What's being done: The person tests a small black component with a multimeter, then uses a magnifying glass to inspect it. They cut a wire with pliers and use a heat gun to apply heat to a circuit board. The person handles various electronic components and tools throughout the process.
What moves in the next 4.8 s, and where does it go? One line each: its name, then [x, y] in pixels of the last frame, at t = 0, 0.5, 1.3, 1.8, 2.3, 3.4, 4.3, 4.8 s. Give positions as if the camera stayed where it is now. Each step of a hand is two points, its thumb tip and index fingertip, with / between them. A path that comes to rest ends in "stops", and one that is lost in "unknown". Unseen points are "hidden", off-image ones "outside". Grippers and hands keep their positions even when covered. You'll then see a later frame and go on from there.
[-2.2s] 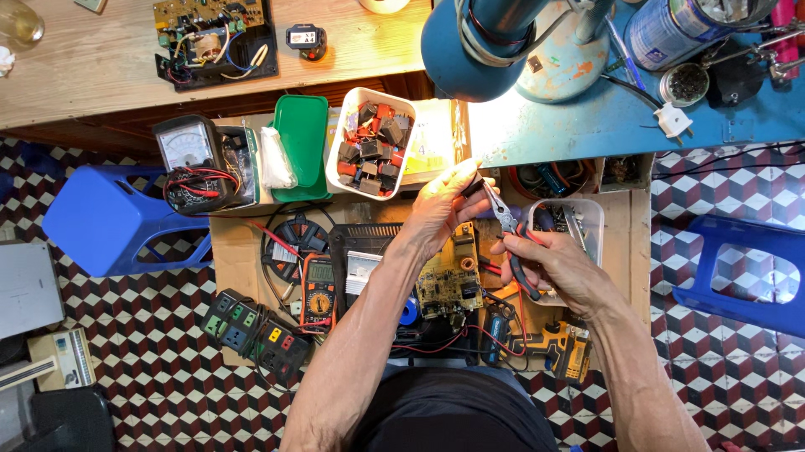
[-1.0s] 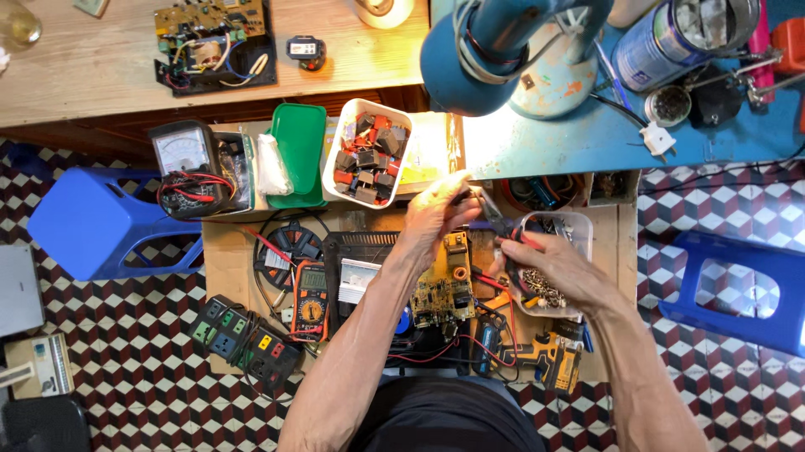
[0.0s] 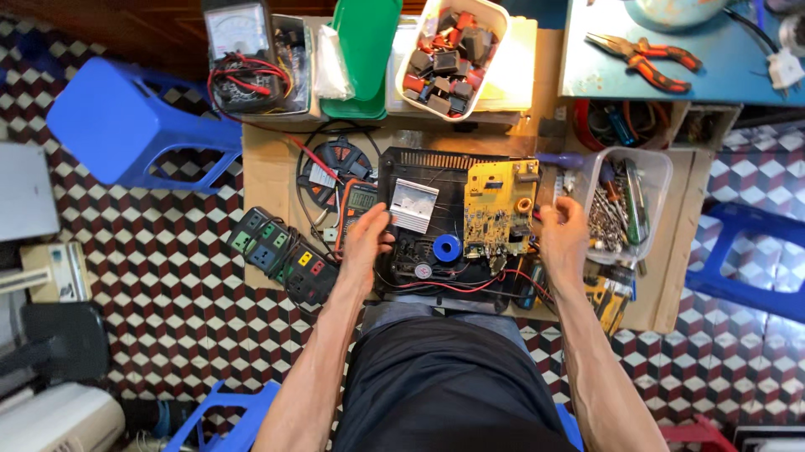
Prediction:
small black box-shaped component: [414, 232] [450, 250] [438, 233] [426, 235] [432, 238] [472, 211] [478, 211] [480, 206]
yellow and green circuit board: [499, 208] [484, 213] [487, 223] [476, 226] [483, 231] [488, 232] [488, 234] [487, 226]
left hand: [385, 217]/[385, 206] [454, 241]/[451, 217] [435, 226]/[453, 208] [423, 225]/[438, 209] [430, 231]/[441, 214] [472, 223]/[467, 203] [476, 222]/[475, 200] [481, 217]/[474, 197]
right hand: [545, 204]/[551, 198] [514, 223]/[518, 218] [519, 234]/[516, 222] [521, 225]/[510, 218] [513, 231]/[508, 224] [493, 238]/[501, 223] [487, 238]/[497, 222] [481, 234]/[493, 221]

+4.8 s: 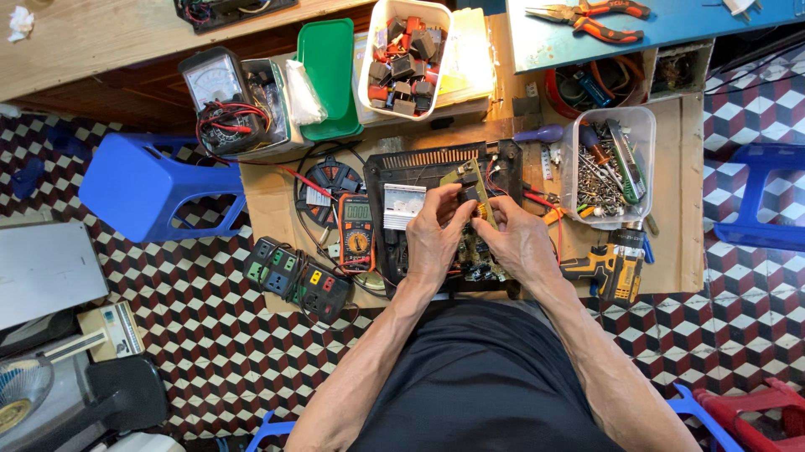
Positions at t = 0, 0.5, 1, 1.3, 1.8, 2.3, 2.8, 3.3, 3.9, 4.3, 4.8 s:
yellow and green circuit board: [479, 213] [479, 212] [480, 213] [479, 213] [479, 203] [476, 204] [466, 199] [470, 197] [499, 176] [490, 154] [491, 169]
left hand: [471, 205]/[460, 188] [469, 201]/[460, 191] [470, 203]/[461, 192] [473, 203]/[463, 193] [480, 209]/[457, 192] [469, 210]/[456, 194] [454, 210]/[440, 196] [449, 202]/[439, 193] [458, 175]/[460, 161] [438, 152]/[452, 146] [460, 154]/[463, 141]
right hand: [476, 223]/[486, 207] [473, 222]/[483, 205] [474, 223]/[484, 207] [475, 223]/[485, 210] [480, 224]/[489, 211] [475, 224]/[485, 212] [460, 228]/[463, 218] [464, 233]/[466, 211] [533, 173]/[538, 165] [539, 161]/[555, 160] [529, 173]/[535, 176]

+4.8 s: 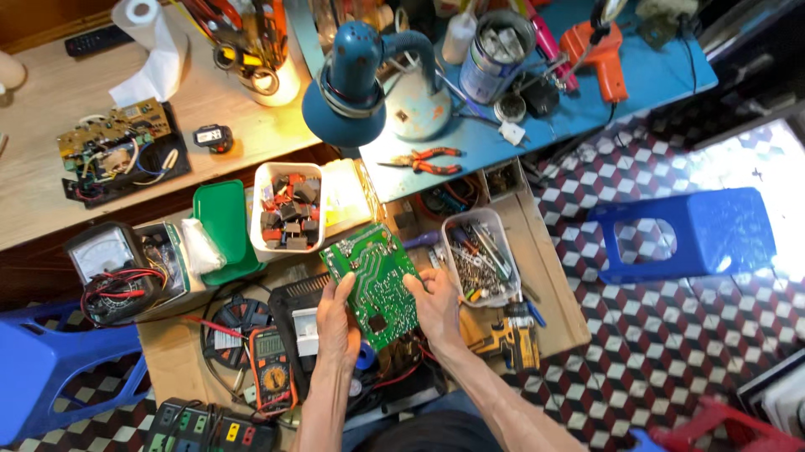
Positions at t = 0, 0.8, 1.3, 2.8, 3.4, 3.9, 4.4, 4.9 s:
yellow and green circuit board: [376, 284] [389, 287] [388, 285] [389, 326] [394, 346] [415, 340] [422, 332] [428, 320]
orange soldering gun: [596, 53] [596, 53] [620, 38] [547, 207] [458, 262] [552, 178] [572, 112] [566, 110]
left hand: [346, 279]/[348, 266] [366, 275]/[365, 264] [366, 275]/[365, 266] [364, 319]/[360, 309] [367, 338]/[367, 328] [386, 327]/[384, 319] [395, 318]/[390, 313] [403, 306]/[396, 303]
right hand: [407, 281]/[413, 281] [534, 322]/[526, 317] [599, 119]/[625, 102] [540, 249]/[541, 249] [469, 288]/[469, 286] [528, 210]/[531, 209] [540, 146]/[544, 155] [537, 147]/[541, 153]

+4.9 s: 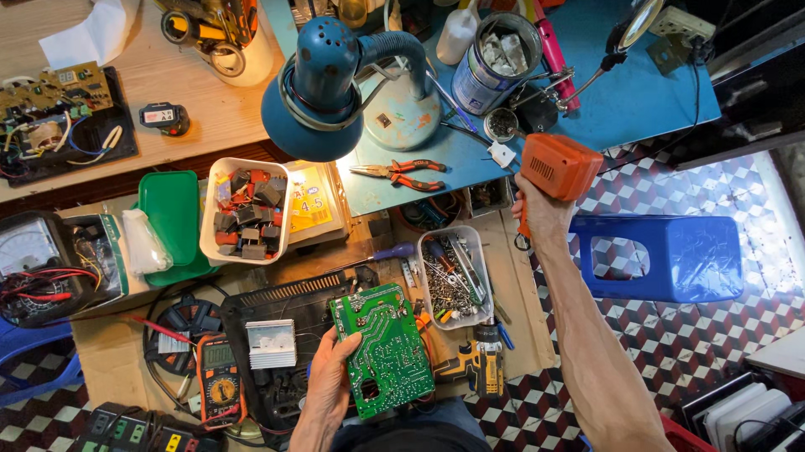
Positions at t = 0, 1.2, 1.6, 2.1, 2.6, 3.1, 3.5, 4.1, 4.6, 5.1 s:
yellow and green circuit board: [381, 349] [380, 349] [375, 342] [371, 297] stops
orange soldering gun: [557, 171] [552, 172] [549, 170] [481, 277] [433, 311] [424, 305] stops
left hand: [355, 336]/[351, 323] [352, 337]/[349, 323] [349, 328]/[348, 310] [340, 296]/[340, 283] [345, 296]/[341, 280] stops
right hand: [519, 175]/[523, 181] [512, 177]/[517, 183] [514, 178]/[526, 176] [440, 295]/[444, 279] [397, 337]/[403, 319] [397, 335]/[399, 328] stops

